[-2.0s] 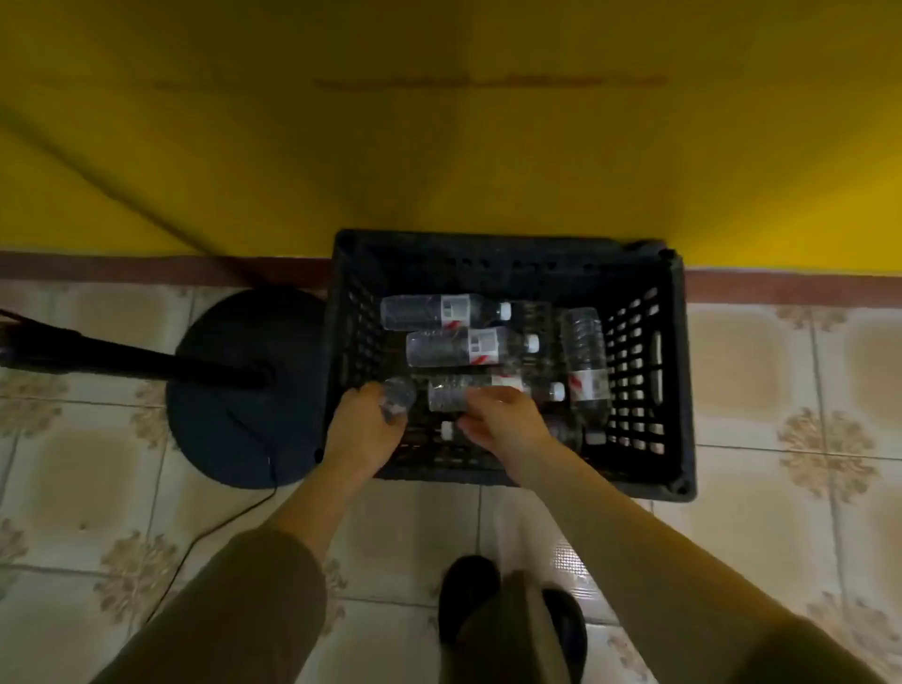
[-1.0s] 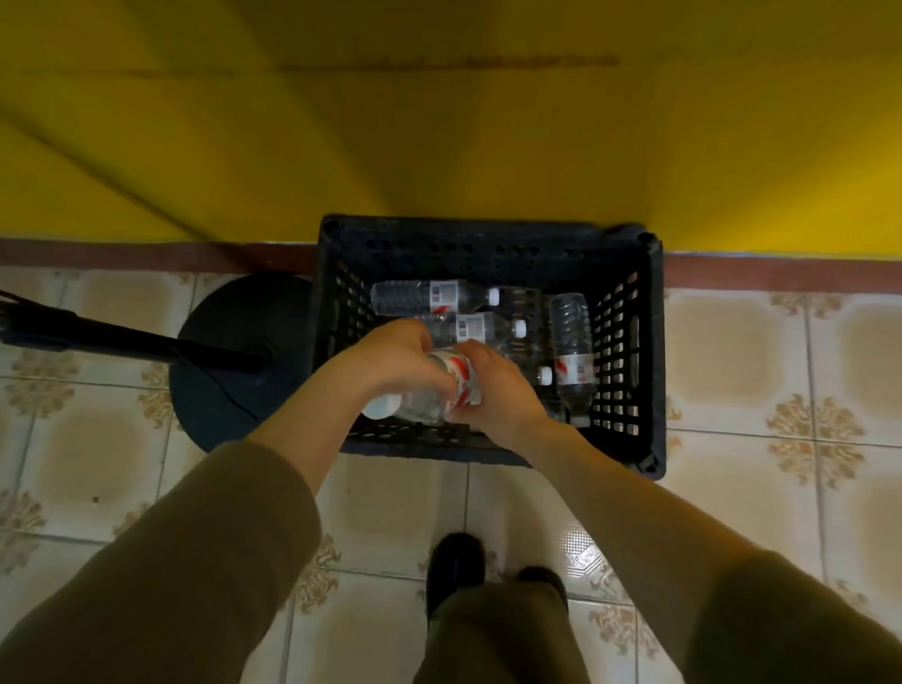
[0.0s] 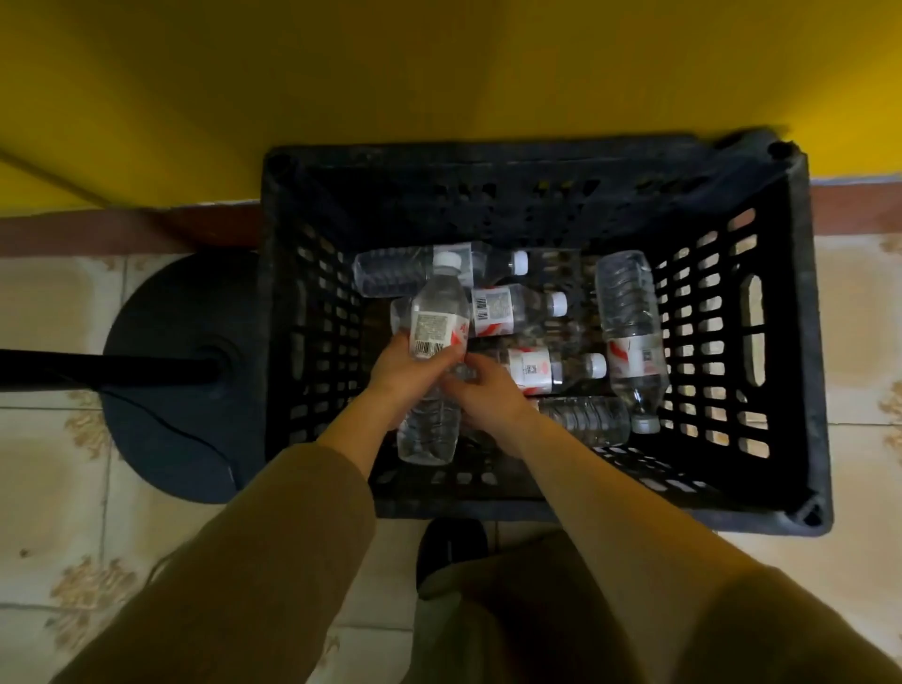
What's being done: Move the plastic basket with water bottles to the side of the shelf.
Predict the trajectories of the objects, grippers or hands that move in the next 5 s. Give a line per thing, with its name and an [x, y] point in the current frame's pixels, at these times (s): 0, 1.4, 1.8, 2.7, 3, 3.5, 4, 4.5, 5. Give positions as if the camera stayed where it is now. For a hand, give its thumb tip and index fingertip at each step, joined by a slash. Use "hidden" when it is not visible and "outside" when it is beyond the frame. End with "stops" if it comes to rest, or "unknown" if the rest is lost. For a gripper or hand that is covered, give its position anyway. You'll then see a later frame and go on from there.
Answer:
black plastic basket: [543, 331] [558, 358] [886, 520] hidden outside outside outside outside outside
clear water bottle with red label: [437, 360] [460, 390] [779, 602] hidden hidden outside outside outside outside
clear water bottle with red label: [489, 310] [521, 334] outside hidden hidden outside outside outside outside
clear water bottle with red label: [423, 268] [469, 270] hidden hidden hidden hidden outside outside outside
clear water bottle with red label: [531, 369] [544, 399] [775, 557] hidden outside outside outside outside outside
left hand: [462, 347]/[434, 334] [276, 349]/[269, 352] [371, 394]/[361, 386] unknown
right hand: [434, 370]/[436, 358] [829, 381]/[838, 376] outside unknown

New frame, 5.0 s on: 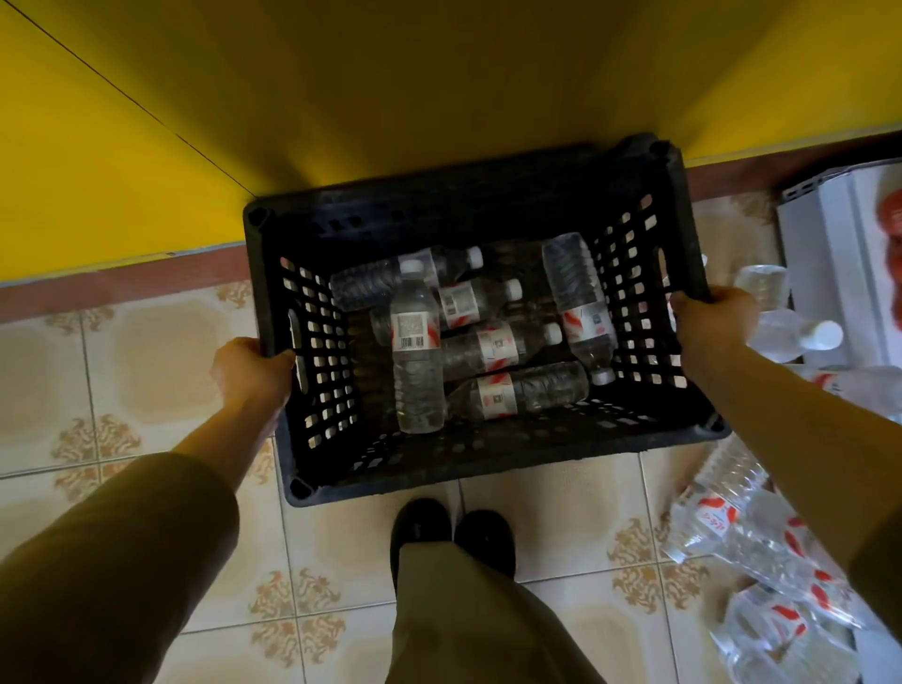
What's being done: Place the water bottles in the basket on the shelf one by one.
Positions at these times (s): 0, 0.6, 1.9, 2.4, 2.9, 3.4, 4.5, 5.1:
left hand: [287, 354]/[279, 351] [308, 342]/[290, 328] [640, 572]/[659, 293] unknown
right hand: [677, 292]/[683, 289] [675, 307]/[681, 290] [649, 321]/[530, 295] unknown

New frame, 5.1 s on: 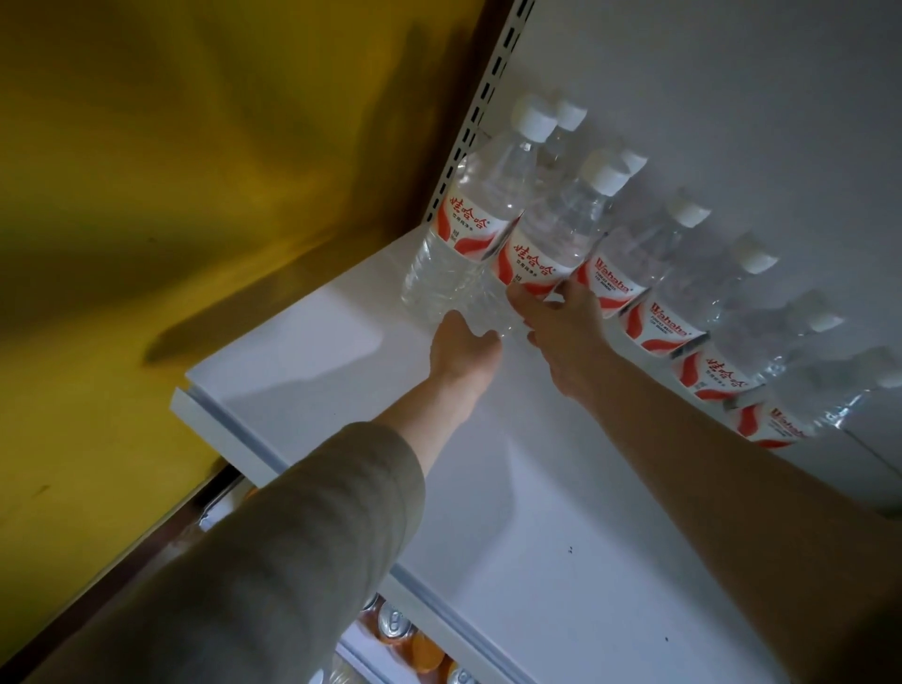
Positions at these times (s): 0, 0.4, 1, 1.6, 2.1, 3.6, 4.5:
clear water bottle with red label: hidden hidden hidden outside outside hidden [619, 391]
left hand: [493, 327]/[461, 306] [429, 343]/[404, 327] unknown
right hand: [509, 284]/[528, 270] [461, 322]/[491, 327] outside outside outside unknown

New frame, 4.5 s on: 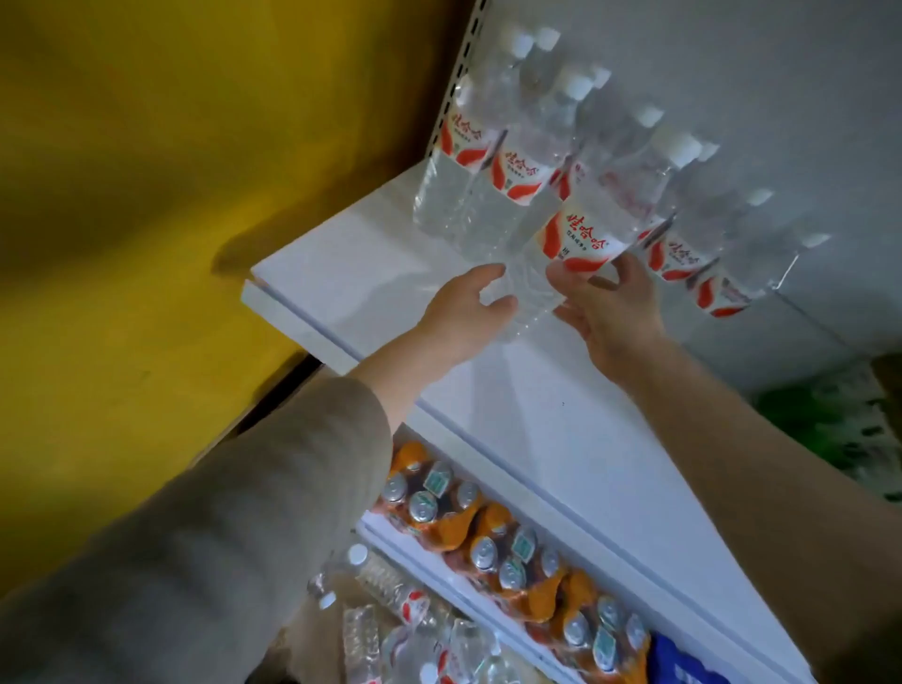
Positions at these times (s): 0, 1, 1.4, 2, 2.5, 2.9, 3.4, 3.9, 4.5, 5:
clear water bottle with red label: [585, 237] [576, 212] stops
left hand: [516, 294]/[503, 261] [546, 267]/[516, 237] [543, 267]/[513, 237] [411, 369]/[404, 350] outside outside outside outside outside outside
right hand: [545, 268]/[577, 245] [542, 235]/[567, 220] [544, 233]/[565, 226] [445, 342]/[437, 357] outside outside outside outside outside outside

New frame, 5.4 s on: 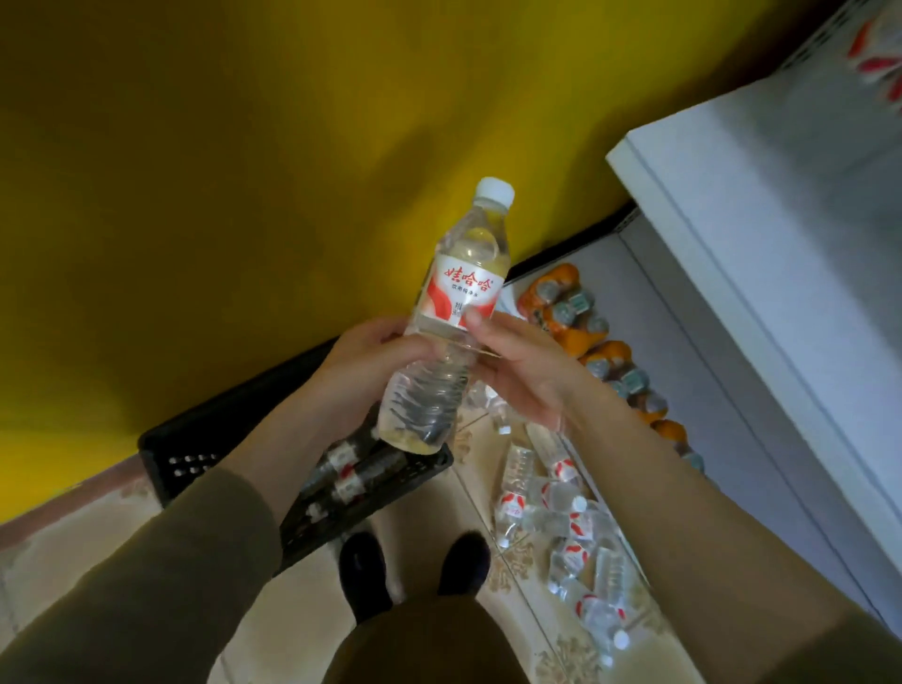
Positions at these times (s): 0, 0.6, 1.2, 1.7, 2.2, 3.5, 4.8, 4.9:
clear water bottle with red label: [448, 317] [893, 184] outside outside outside hidden hidden hidden
clear water bottle with red label: [338, 458] hidden hidden hidden hidden hidden [315, 449] [311, 444]
left hand: [451, 354]/[453, 332] [862, 205]/[825, 173] outside outside/[900, 196] outside/[899, 205] [345, 438]/[348, 448] [328, 463]/[323, 451] [327, 458]/[324, 445]
right hand: [465, 316]/[441, 318] [855, 210]/[834, 207] outside outside outside [394, 425]/[390, 428] [343, 435]/[338, 435] [336, 430]/[330, 433]

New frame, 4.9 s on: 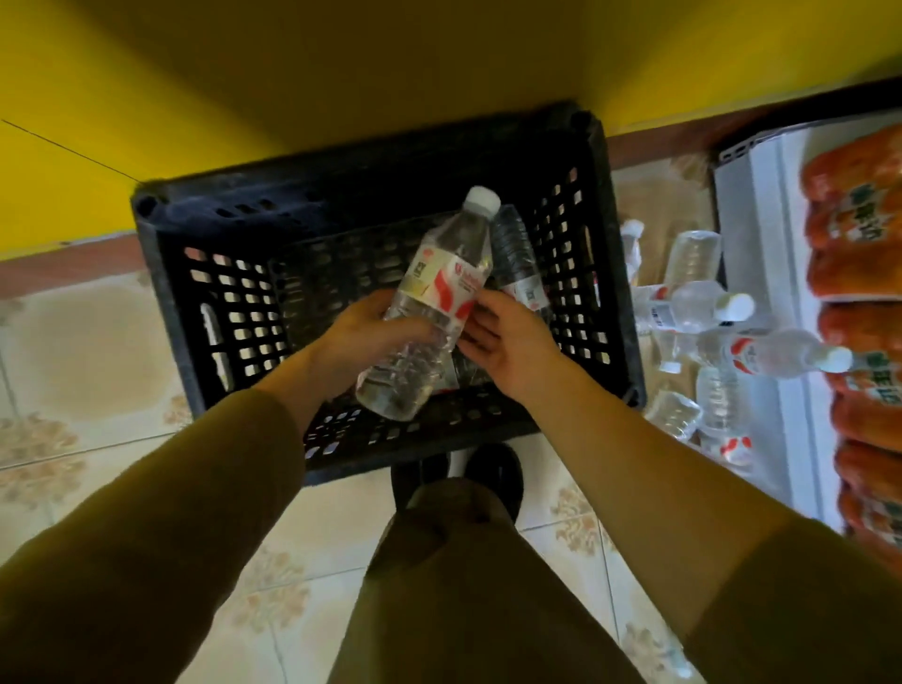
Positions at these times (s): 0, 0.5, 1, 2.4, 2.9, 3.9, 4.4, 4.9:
left hand: [448, 337]/[445, 312] [762, 267]/[701, 217] unknown
right hand: [468, 292]/[458, 293] [838, 115]/[812, 123] unknown

